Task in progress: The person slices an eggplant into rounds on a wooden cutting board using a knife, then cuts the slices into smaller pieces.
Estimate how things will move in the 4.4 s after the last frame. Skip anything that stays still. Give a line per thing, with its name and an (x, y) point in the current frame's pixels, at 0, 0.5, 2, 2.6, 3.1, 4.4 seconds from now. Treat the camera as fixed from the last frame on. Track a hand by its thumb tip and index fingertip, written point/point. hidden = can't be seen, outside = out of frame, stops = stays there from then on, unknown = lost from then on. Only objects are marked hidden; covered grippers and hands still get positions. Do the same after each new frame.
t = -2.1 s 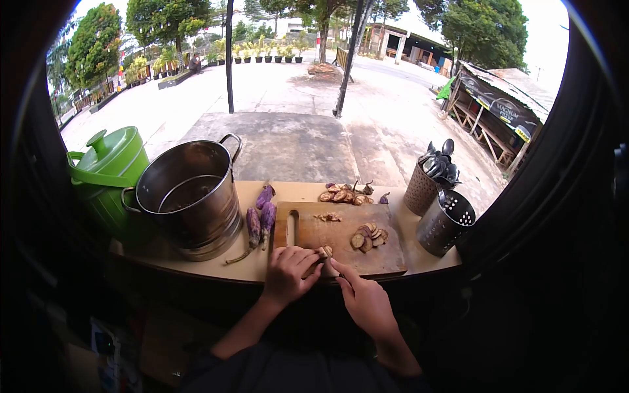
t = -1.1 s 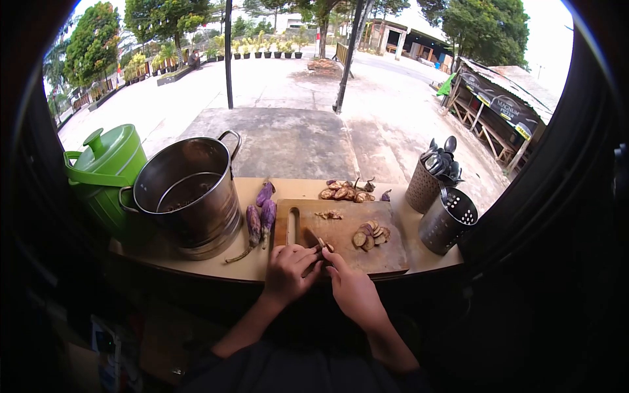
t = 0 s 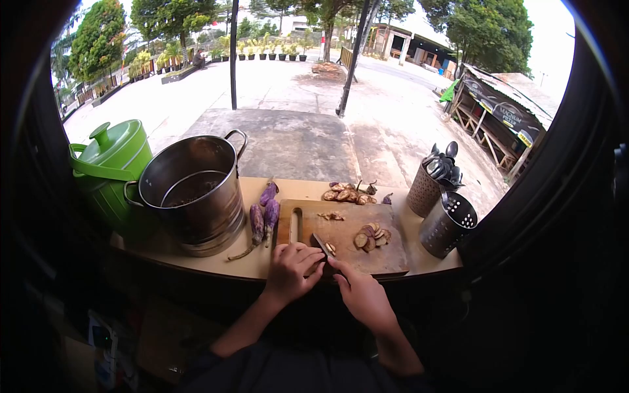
right hand: (338, 278)/(335, 263) (341, 276)/(337, 259) (336, 269)/(332, 254) (335, 273)/(330, 255) (332, 267)/(328, 253) (333, 266)/(329, 257)

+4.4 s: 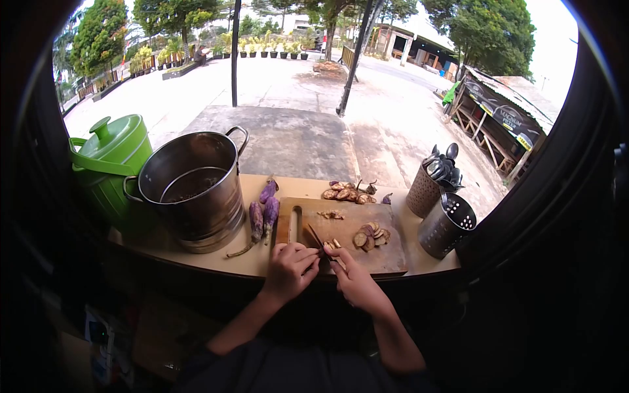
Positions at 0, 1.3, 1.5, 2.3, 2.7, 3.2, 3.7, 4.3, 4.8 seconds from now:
black-handled kitchen knife: (323, 247) (358, 261) (363, 272) (347, 274) (335, 277) (328, 270) (312, 247) (312, 247) (321, 265)
purple eggplant piece: (320, 252) (325, 251) (325, 250) (314, 256) stops
right hand: (333, 265)/(328, 256) (357, 283)/(364, 269) (363, 296)/(370, 281) (352, 299)/(355, 277) (340, 292)/(339, 272) (336, 291)/(333, 273) (319, 269)/(319, 252) (322, 275)/(321, 256) (325, 282)/(329, 263)

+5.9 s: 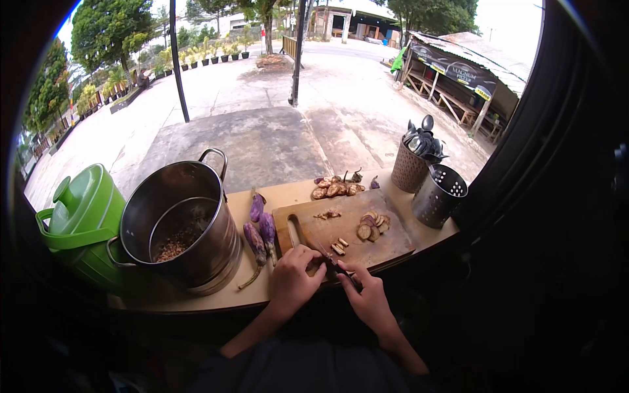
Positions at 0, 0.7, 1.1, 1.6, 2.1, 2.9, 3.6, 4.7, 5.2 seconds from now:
black-handled kitchen knife: (329, 261) (327, 260) (324, 258) (331, 266) (325, 260) (326, 262) (336, 251) (365, 244) (370, 248)
purple eggplant piece: (322, 261) (323, 261) (321, 261) (322, 262) (323, 263) (321, 263) (324, 262) (339, 245) (339, 246)
left hand: (323, 266)/(318, 258) (323, 266)/(318, 258) (323, 265)/(318, 260) (321, 267)/(315, 259) (321, 266)/(317, 260) (320, 266)/(314, 260) (326, 266)/(318, 261) (338, 250)/(341, 240) (339, 253)/(337, 242)
right hand: (340, 277)/(342, 264) (336, 273)/(338, 261) (335, 273)/(336, 262) (339, 279)/(341, 266) (333, 272)/(335, 262) (336, 276)/(337, 265) (346, 263)/(345, 252) (373, 262)/(374, 251) (381, 268)/(381, 256)

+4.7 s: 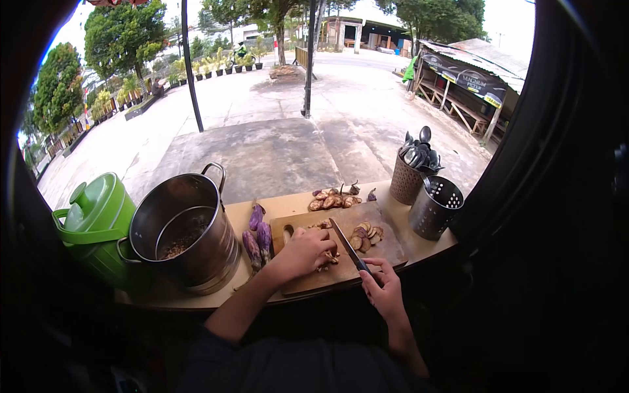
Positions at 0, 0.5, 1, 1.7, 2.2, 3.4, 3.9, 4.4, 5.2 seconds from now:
black-handled kitchen knife: (353, 254) (358, 258) (344, 291) (344, 271) (335, 278) (332, 276) (323, 262) (331, 276) (329, 275)
purple eggplant piece: (329, 254) (330, 256) (310, 247) (319, 259) (320, 263) stops
left hand: (328, 259)/(332, 250) (329, 262)/(328, 252) (311, 255)/(306, 247) (320, 265)/(313, 261) stops
right hand: (360, 273)/(362, 261) (367, 279)/(369, 267) (360, 305)/(360, 291) (353, 285)/(351, 270) (342, 290)/(341, 273) (340, 289)/(339, 272) (333, 278)/(332, 262) (338, 289)/(338, 272) (336, 286)/(335, 270)

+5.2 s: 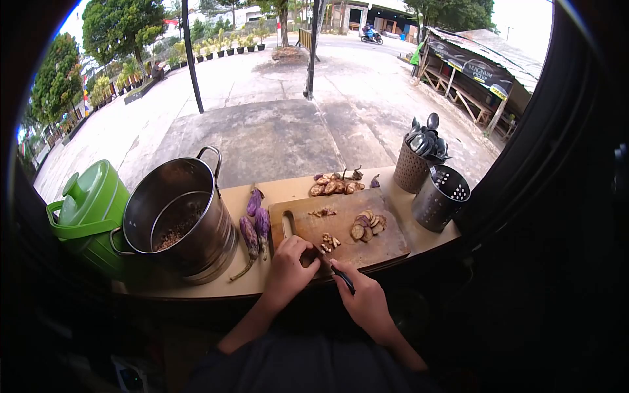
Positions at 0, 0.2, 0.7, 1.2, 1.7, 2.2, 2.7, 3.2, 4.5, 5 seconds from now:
black-handled kitchen knife: (329, 266) (326, 262) (326, 261) (322, 256) (324, 261) (322, 258) (318, 254) (329, 254) (334, 271) (347, 251)
purple eggplant piece: (318, 255) (318, 255) (318, 256) (316, 254) (315, 254) (314, 252) (314, 253) (324, 246) (337, 240) (328, 247)
left hand: (317, 259)/(311, 250) (317, 258)/(311, 251) (316, 259)/(310, 249) (315, 258)/(311, 251) (314, 258)/(310, 251) (310, 257)/(308, 251) (311, 257)/(308, 252) (312, 252)/(316, 243) (339, 242)/(338, 234) (327, 255)/(323, 245)
right hand: (336, 278)/(336, 261) (333, 276)/(333, 258) (332, 272)/(333, 257) (329, 271)/(329, 255) (331, 274)/(331, 259) (328, 271)/(328, 255) (325, 270)/(326, 256) (335, 265)/(349, 249) (343, 286)/(353, 273) (353, 263)/(364, 255)

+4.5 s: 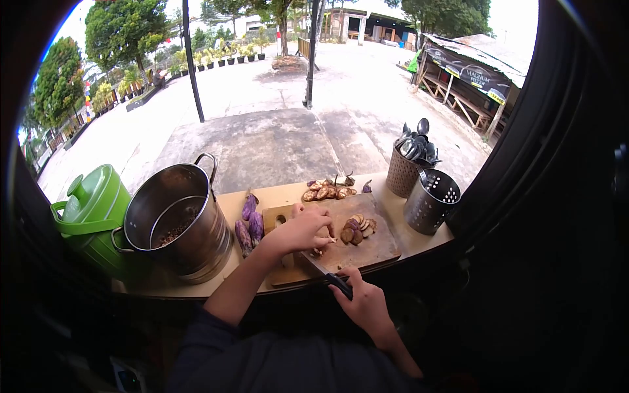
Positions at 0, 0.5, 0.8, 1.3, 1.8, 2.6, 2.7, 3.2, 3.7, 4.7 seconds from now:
black-handled kitchen knife: (323, 272) (336, 253) (331, 260) (328, 264) (325, 264) (325, 265) (324, 264) (326, 262) (317, 252) (321, 258)
purple eggplant piece: (327, 243) (317, 249) (316, 259) (315, 256) stops
left hand: (329, 245)/(328, 237) (317, 256)/(313, 247) (317, 263)/(310, 256) (312, 260)/(307, 254) (313, 262)/(309, 255) (315, 259)/(310, 252) (314, 259)/(309, 252) (314, 260)/(308, 255) (315, 259)/(310, 253) (313, 258)/(305, 254)
right hand: (332, 286)/(341, 274) (342, 265)/(353, 257) (339, 273)/(349, 264) (336, 279)/(345, 269) (331, 279)/(340, 270) (331, 276)/(338, 270) (330, 275)/(337, 269) (332, 275)/(338, 269) (326, 265)/(331, 259) (329, 270)/(334, 262)

